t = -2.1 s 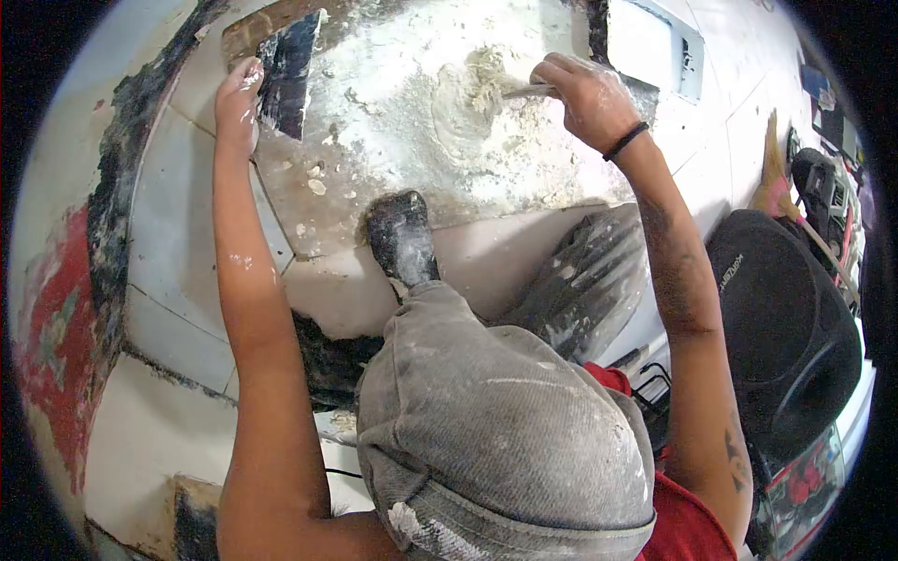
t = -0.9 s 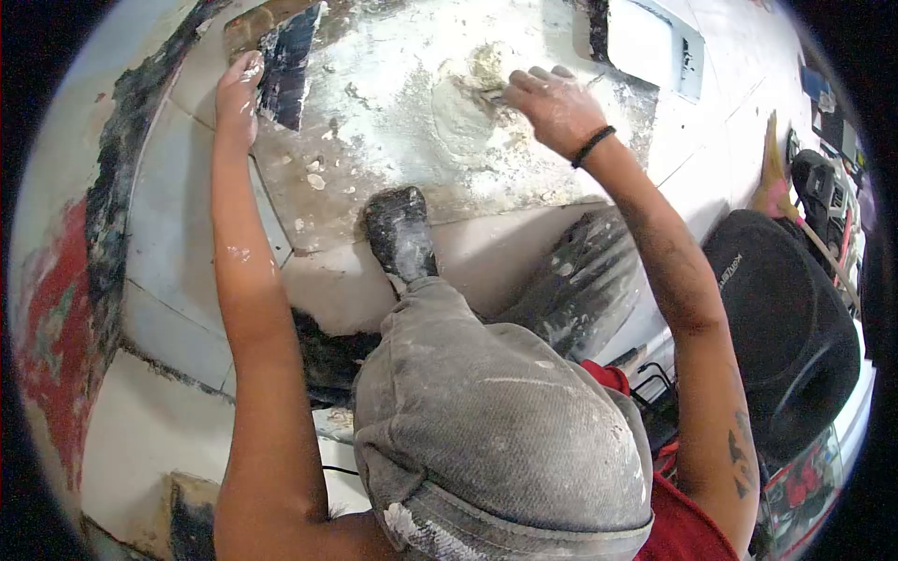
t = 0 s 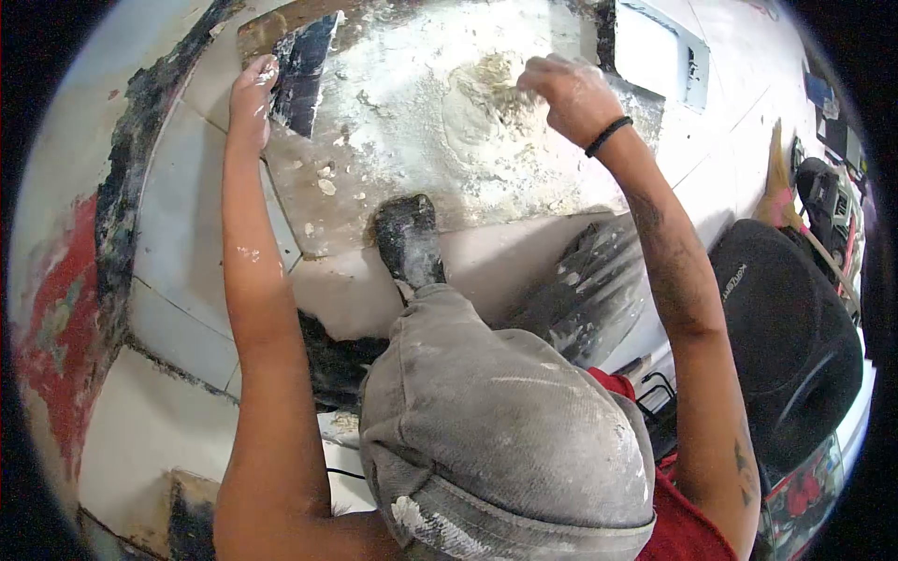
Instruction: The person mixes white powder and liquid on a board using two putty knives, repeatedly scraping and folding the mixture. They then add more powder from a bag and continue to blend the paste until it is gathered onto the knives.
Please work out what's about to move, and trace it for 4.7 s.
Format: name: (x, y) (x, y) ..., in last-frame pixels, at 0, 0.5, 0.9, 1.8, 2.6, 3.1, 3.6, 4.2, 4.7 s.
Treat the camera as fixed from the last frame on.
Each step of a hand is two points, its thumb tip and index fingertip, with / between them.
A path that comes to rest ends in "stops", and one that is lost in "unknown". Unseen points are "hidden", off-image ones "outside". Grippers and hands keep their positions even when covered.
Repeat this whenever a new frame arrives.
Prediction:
wide dark blue putty knife: (299, 76) (300, 76) (300, 77) (303, 76) (304, 78) (360, 70) (553, 94) (523, 50) (581, 102)
paste-coated blue putty knife: (514, 93) (513, 94) (503, 84) (502, 80) (500, 74) (519, 83) (587, 125) (608, 116) (589, 137)
left hand: (276, 68)/(274, 56) (279, 69)/(278, 57) (277, 65)/(280, 56) (277, 67)/(281, 57) (283, 66)/(286, 56) (328, 70)/(327, 57) (552, 118)/(537, 95) (492, 47)/(492, 32) (567, 60)/(561, 54)
right hand: (556, 95)/(529, 87) (552, 91)/(526, 82) (546, 84)/(521, 76) (542, 74)/(517, 68) (543, 75)/(518, 69) (572, 82)/(554, 71) (586, 93)/(591, 88) (640, 123)/(635, 103) (616, 137)/(613, 131)

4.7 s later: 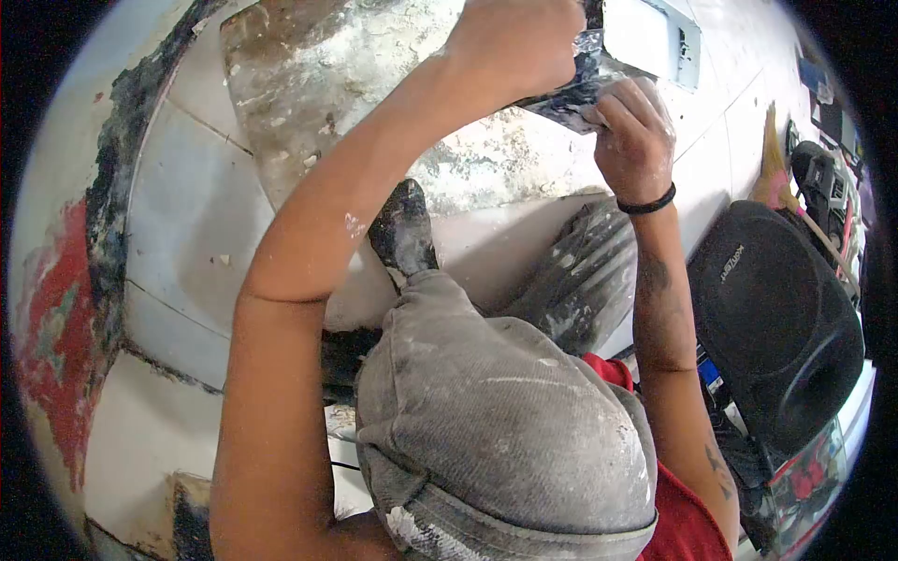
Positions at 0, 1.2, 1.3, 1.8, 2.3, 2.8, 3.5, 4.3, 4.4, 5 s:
wide dark blue putty knife: (568, 77) (512, 106) (497, 103) (397, 97) (223, 52) (233, 61) (237, 59) (243, 102) (245, 110) (305, 304)
paste-coated blue putty knife: (578, 112) (578, 87) (594, 92) (565, 102) (539, 131) (523, 79) (500, 72) (499, 59) (499, 57) (517, 90)
left hand: (553, 35)/(546, 30) (510, 196)/(522, 185) (500, 192)/(512, 179) (415, 93)/(417, 91) (202, 63)/(196, 56) (207, 68)/(206, 61) (208, 67)/(205, 63) unknown
right hand: (607, 112)/(604, 105) (603, 106)/(590, 90) (610, 114)/(597, 92) (586, 119)/(580, 105) (551, 157)/(541, 149) (565, 85)/(551, 76) (542, 88)/(520, 77) unknown

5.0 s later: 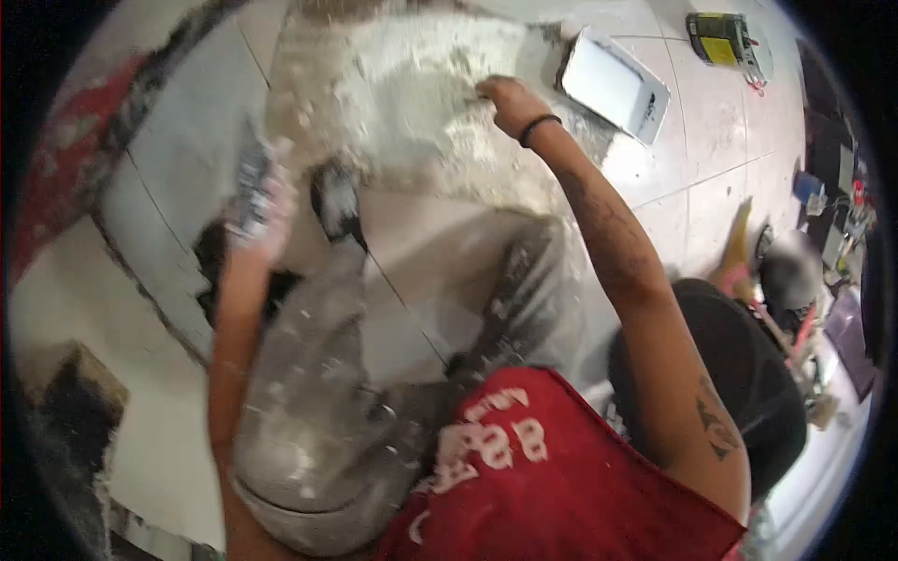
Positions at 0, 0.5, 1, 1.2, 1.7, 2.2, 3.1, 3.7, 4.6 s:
wide dark blue putty knife: (251, 175) (338, 196) (330, 194) (348, 192) (351, 197) (348, 198) (349, 211) (372, 121) (457, 81)
paste-coated blue putty knife: (473, 95) (468, 80) (472, 78) (476, 77) (474, 66) (474, 69) (471, 61) (488, 75) (531, 74)
left hand: (252, 177)/(287, 149) (343, 189)/(367, 184) (329, 189)/(364, 180) (347, 193)/(372, 188) (352, 190)/(372, 187) (357, 202)/(376, 199) (362, 193)/(369, 198) (349, 114)/(350, 100) (444, 82)/(439, 61)
right hand: (501, 99)/(481, 88) (500, 90)/(474, 76) (504, 92)/(480, 78) (505, 93)/(485, 80) (502, 77)/(482, 62) (499, 73)/(482, 59) (492, 62)/(477, 54) (508, 78)/(507, 73) (535, 70)/(544, 69)

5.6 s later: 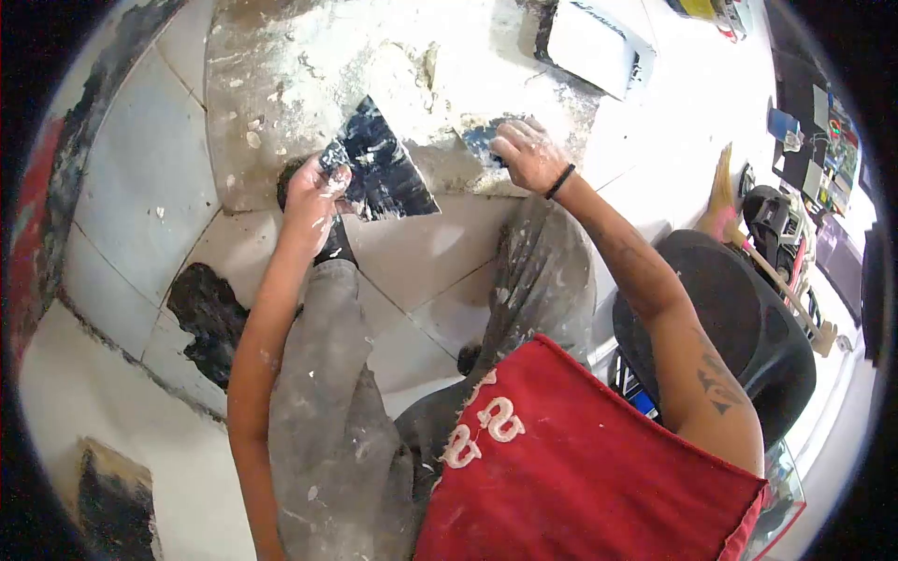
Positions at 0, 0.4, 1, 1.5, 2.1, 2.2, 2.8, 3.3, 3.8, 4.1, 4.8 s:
wide dark blue putty knife: (376, 168) (373, 188) stops
paste-coated blue putty knife: (488, 140) (480, 115) (468, 52) (457, 65) (457, 91) (454, 80) (448, 84) (441, 64) (421, 51) (427, 48) (421, 55)
left hand: (347, 169)/(349, 156) (350, 190)/(351, 173) (347, 194)/(344, 180) (350, 195)/(345, 184) stops
right hand: (506, 151)/(497, 143) (497, 129)/(482, 122) (492, 46)/(489, 36) (490, 63)/(462, 53) (496, 90)/(470, 82) (492, 74)/(462, 65) (485, 83)/(457, 75) (485, 67)/(454, 61) (471, 58)/(437, 57) (470, 40)/(434, 42) (457, 44)/(429, 47)

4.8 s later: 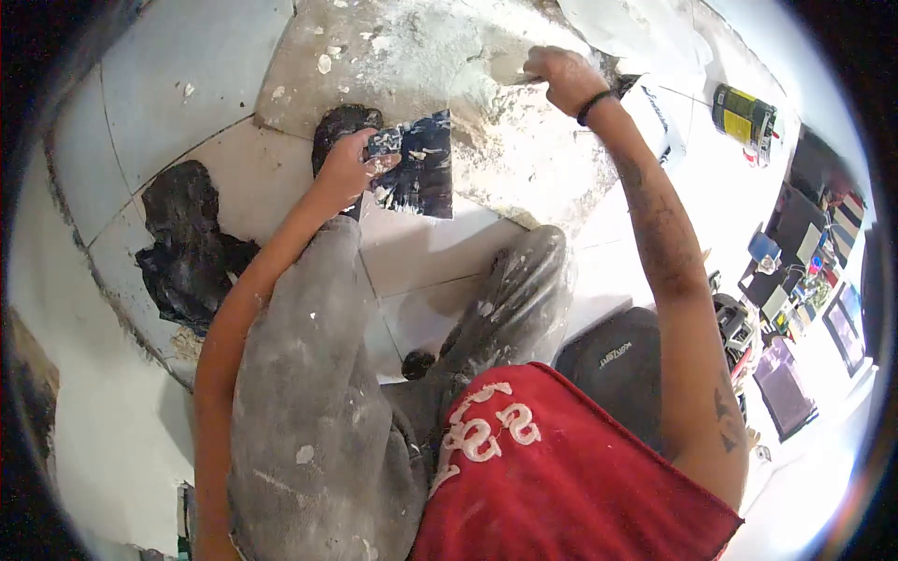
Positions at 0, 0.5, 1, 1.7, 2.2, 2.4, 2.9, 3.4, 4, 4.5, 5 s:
paste-coated blue putty knife: (516, 70) (509, 60) (536, 90) (535, 96) (533, 163) (521, 163) (506, 130) (532, 106) (551, 95) (533, 110) (514, 126)
right hand: (550, 77)/(526, 67) (547, 65)/(522, 52) (570, 108)/(555, 95) (568, 108)/(559, 95) (552, 174)/(553, 165) (543, 173)/(543, 167) (533, 139)/(525, 122) (553, 108)/(546, 93) (568, 100)/(560, 77) (557, 130)/(543, 116) (543, 138)/(528, 125)

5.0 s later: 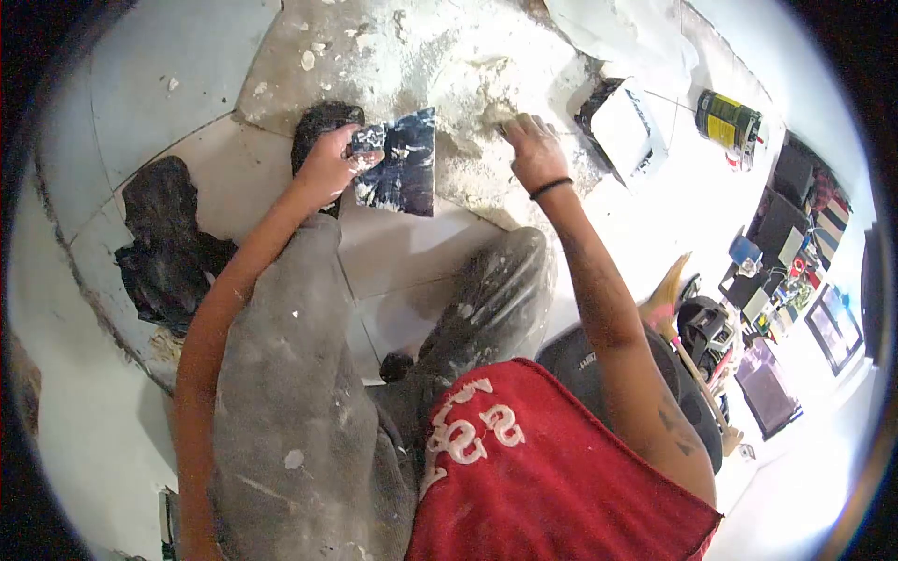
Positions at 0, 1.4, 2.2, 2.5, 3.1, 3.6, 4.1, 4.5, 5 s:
wide dark blue putty knife: (396, 160) (396, 161) (396, 161) (395, 161) (397, 160) (396, 161) (402, 158) (482, 96) (573, 109)
paste-coated blue putty knife: (497, 126) (510, 92) (510, 90) (509, 80) (506, 89) (496, 86) (501, 91) (558, 107) (569, 129)
left hand: (380, 153)/(377, 139) (379, 156)/(375, 146) (377, 156)/(372, 145) (379, 156)/(372, 146) (379, 155)/(373, 143) (383, 155)/(378, 143) (390, 153)/(383, 143) (485, 89)/(475, 65) (571, 123)/(568, 102)
right hand: (526, 139)/(511, 125) (537, 112)/(515, 92) (538, 104)/(520, 85) (541, 90)/(519, 73) (539, 100)/(517, 83) (530, 103)/(509, 86) (529, 105)/(515, 92) (574, 113)/(580, 113) (573, 125)/(574, 119)

